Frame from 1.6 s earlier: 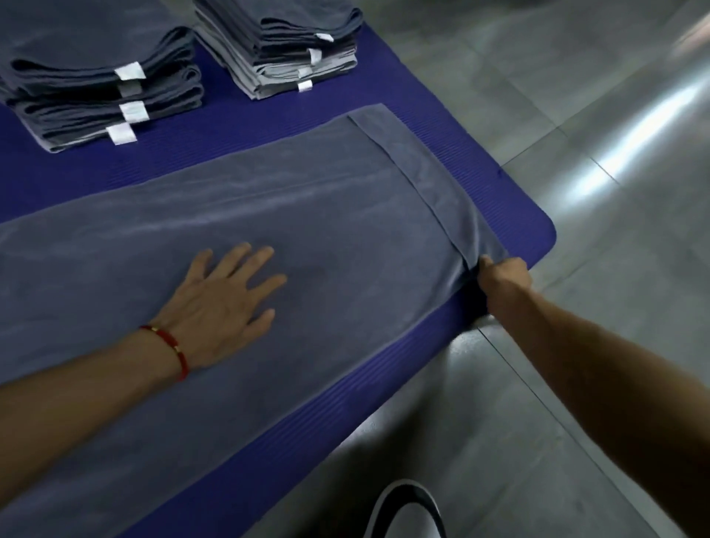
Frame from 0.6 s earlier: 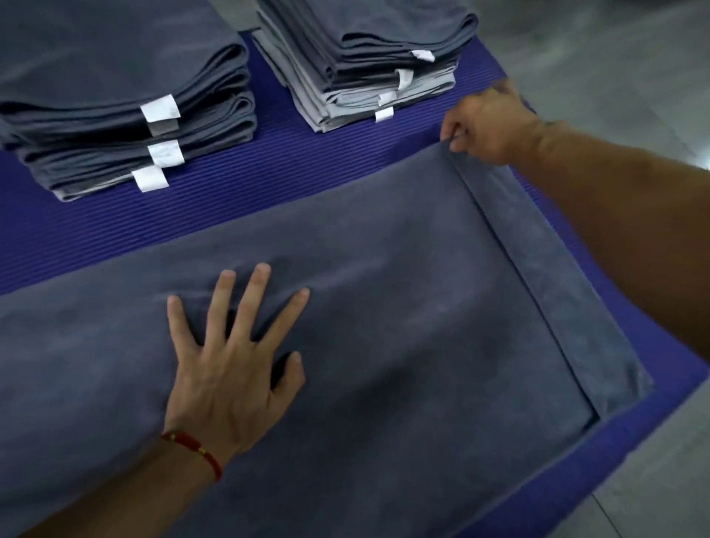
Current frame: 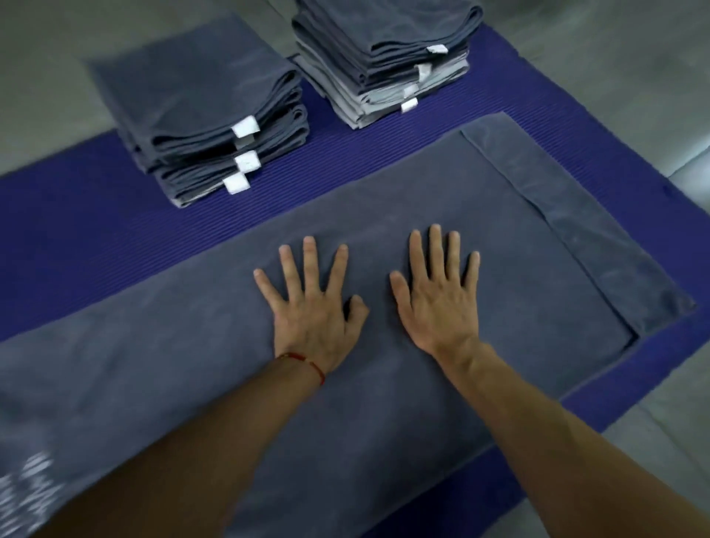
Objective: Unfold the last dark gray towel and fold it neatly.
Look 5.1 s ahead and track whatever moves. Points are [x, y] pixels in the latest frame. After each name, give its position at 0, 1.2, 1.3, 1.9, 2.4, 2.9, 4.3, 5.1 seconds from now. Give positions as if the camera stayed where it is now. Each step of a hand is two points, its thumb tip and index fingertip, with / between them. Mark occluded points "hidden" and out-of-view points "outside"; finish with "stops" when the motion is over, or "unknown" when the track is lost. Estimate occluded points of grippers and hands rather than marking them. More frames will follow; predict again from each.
dark gray towel: [322, 327] [249, 415] [253, 410] [271, 396] [301, 368] [410, 342] [466, 285] outside
left hand: [354, 295]/[338, 250] outside outside outside outside/[9, 338] [343, 162]/[349, 162] [505, 89]/[523, 88] unknown
right hand: [398, 273]/[421, 237] outside outside outside [223, 472]/[240, 427] [605, 345]/[611, 346] [671, 297]/[671, 299] unknown

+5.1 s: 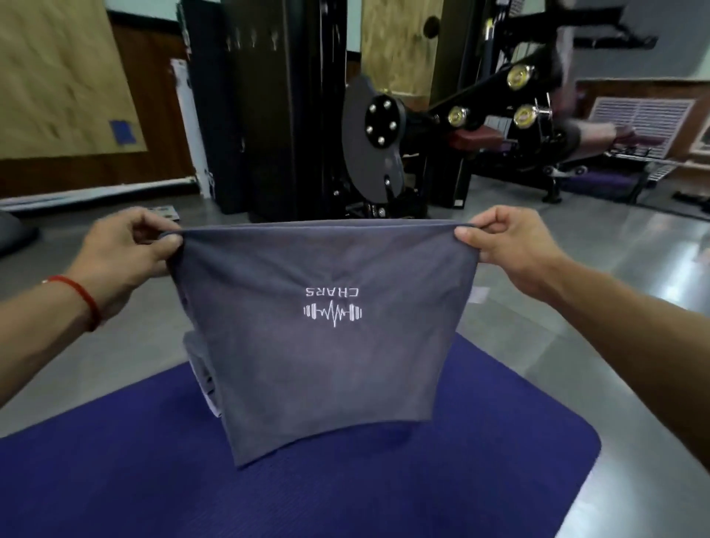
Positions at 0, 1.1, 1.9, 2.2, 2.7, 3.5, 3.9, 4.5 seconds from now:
dark gray towel: [327, 333] [178, 367] outside outside outside outside outside outside
left hand: [177, 240]/[180, 232] outside outside outside outside [82, 512]/[85, 520] [78, 517]/[72, 513] outside/[183, 532]
right hand: [457, 233]/[470, 228] [311, 237]/[314, 244] outside outside [300, 421]/[311, 402] [284, 388]/[291, 402] [291, 385]/[296, 382] [250, 511]/[240, 475]

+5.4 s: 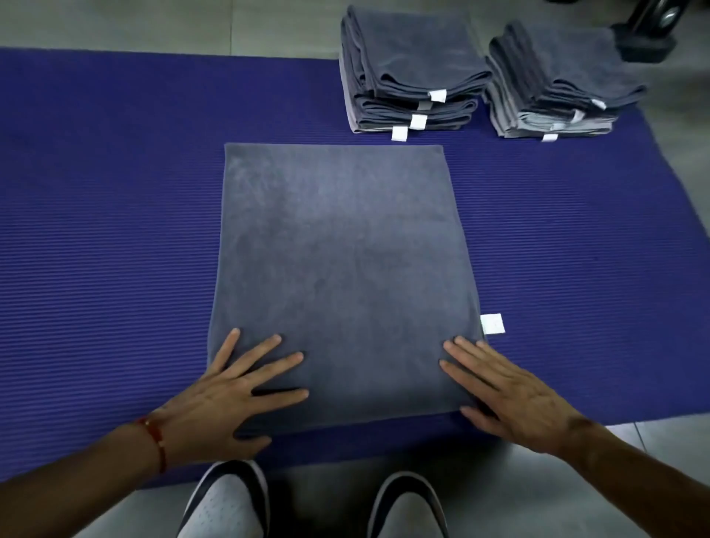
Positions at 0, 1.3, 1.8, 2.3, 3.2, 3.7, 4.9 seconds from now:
dark gray towel: [344, 283] [349, 315] [349, 286] [348, 286] [346, 282] [291, 273] [277, 283]
left hand: [265, 440]/[304, 389] [185, 349]/[200, 349] [219, 232]/[216, 243] [214, 226]/[212, 229] [342, 297]/[355, 261] [261, 226]/[264, 215] [248, 234]/[256, 215]
right hand: [462, 399]/[449, 352] [506, 342]/[493, 341] [458, 235]/[462, 253] [452, 232]/[463, 246] [452, 254]/[450, 261] [306, 259]/[291, 250] [314, 304]/[340, 299]

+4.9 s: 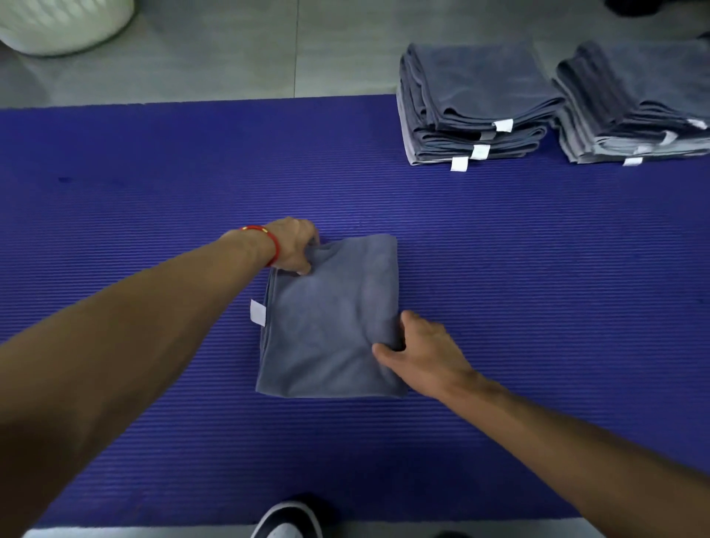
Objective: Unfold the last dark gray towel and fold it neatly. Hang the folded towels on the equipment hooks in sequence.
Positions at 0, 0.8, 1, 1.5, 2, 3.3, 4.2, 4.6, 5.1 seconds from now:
dark gray towel: [333, 316] [405, 281] [427, 253] [488, 51] hidden hidden hidden hidden hidden
left hand: [308, 269]/[316, 249] [351, 293]/[348, 293] [364, 236]/[358, 235] [449, 20]/[448, 40] [397, 86]/[416, 70] unknown
right hand: [373, 344]/[399, 339] [449, 293]/[449, 298] [504, 241]/[498, 245] [603, 15]/[593, 37] [533, 103]/[521, 93] unknown

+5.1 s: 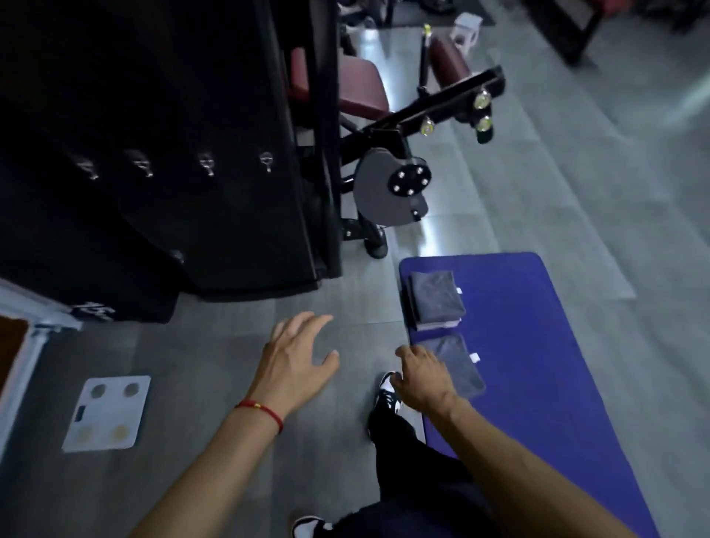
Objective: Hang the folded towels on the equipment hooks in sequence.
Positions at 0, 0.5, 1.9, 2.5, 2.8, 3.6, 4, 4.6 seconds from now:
dark gray towel: [455, 364] [455, 364] [412, 285] outside outside outside outside outside
left hand: [336, 350]/[329, 316] [405, 293]/[406, 270] [391, 291]/[400, 289] [82, 206]/[83, 183] outside outside outside outside
right hand: [396, 376]/[399, 357] [440, 355]/[443, 351] [409, 325]/[419, 316] [111, 179]/[108, 165] outside outside outside outside

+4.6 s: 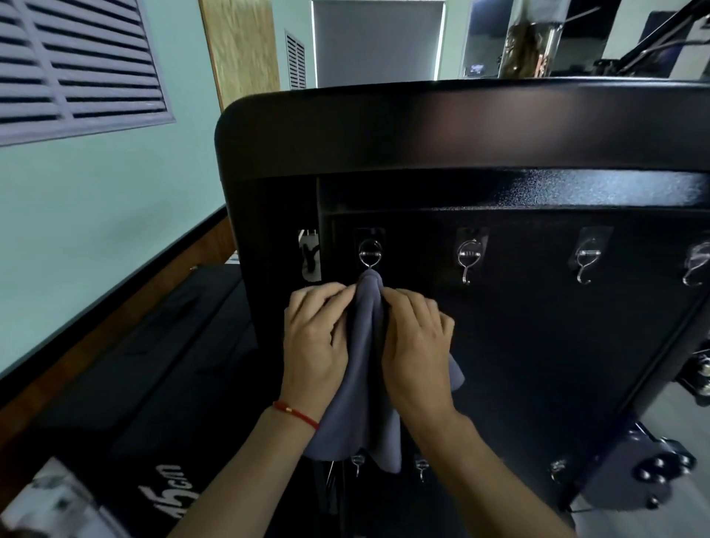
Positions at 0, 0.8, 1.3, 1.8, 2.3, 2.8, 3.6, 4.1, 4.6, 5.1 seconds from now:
left hand: [347, 308]/[352, 287] [371, 404]/[345, 341] [363, 387]/[342, 343] outside/[512, 512] outside outside outside outside outside outside
right hand: [391, 315]/[378, 299] [399, 399]/[391, 369] [408, 393]/[418, 361] outside/[559, 528] outside outside outside outside outside outside

